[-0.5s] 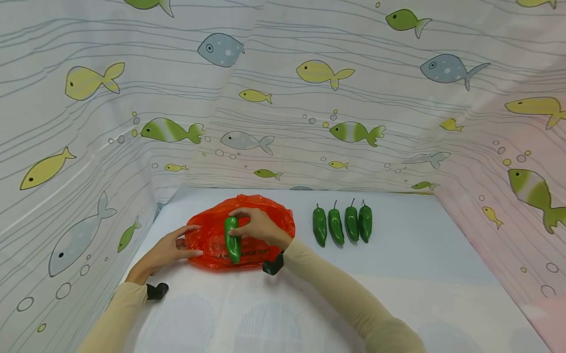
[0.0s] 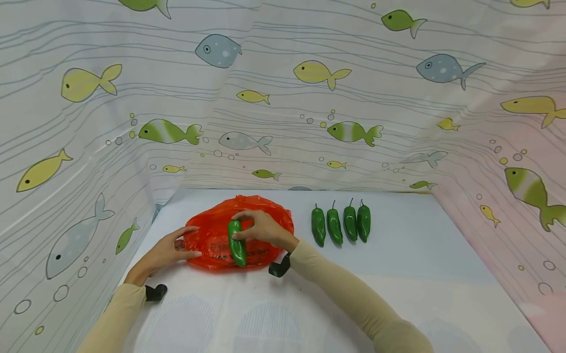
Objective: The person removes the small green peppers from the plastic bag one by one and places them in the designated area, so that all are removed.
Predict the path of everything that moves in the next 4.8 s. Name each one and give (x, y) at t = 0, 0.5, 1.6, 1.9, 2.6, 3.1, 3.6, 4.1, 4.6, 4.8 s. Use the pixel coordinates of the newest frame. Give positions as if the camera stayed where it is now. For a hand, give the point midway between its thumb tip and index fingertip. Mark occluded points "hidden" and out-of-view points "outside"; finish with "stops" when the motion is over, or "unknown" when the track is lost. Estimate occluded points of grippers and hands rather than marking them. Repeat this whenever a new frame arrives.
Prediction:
small green pepper: (236, 242) (243, 243) (264, 230) (272, 228) (290, 223) (301, 222) (312, 221) (321, 221) (331, 221) (334, 221)
right hand: (226, 231) (232, 231) (254, 217) (263, 214) (282, 209) (293, 208) (305, 207) (315, 207) (325, 207) (328, 208)

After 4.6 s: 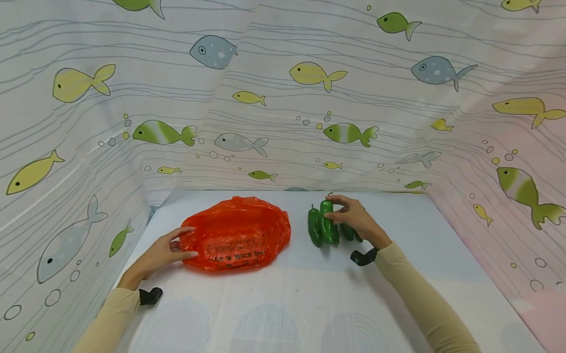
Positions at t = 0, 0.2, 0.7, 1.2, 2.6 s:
small green pepper: (327, 222) (331, 222) (339, 221) (349, 221) (372, 223)
right hand: (322, 208) (325, 208) (334, 207) (345, 208) (368, 211)

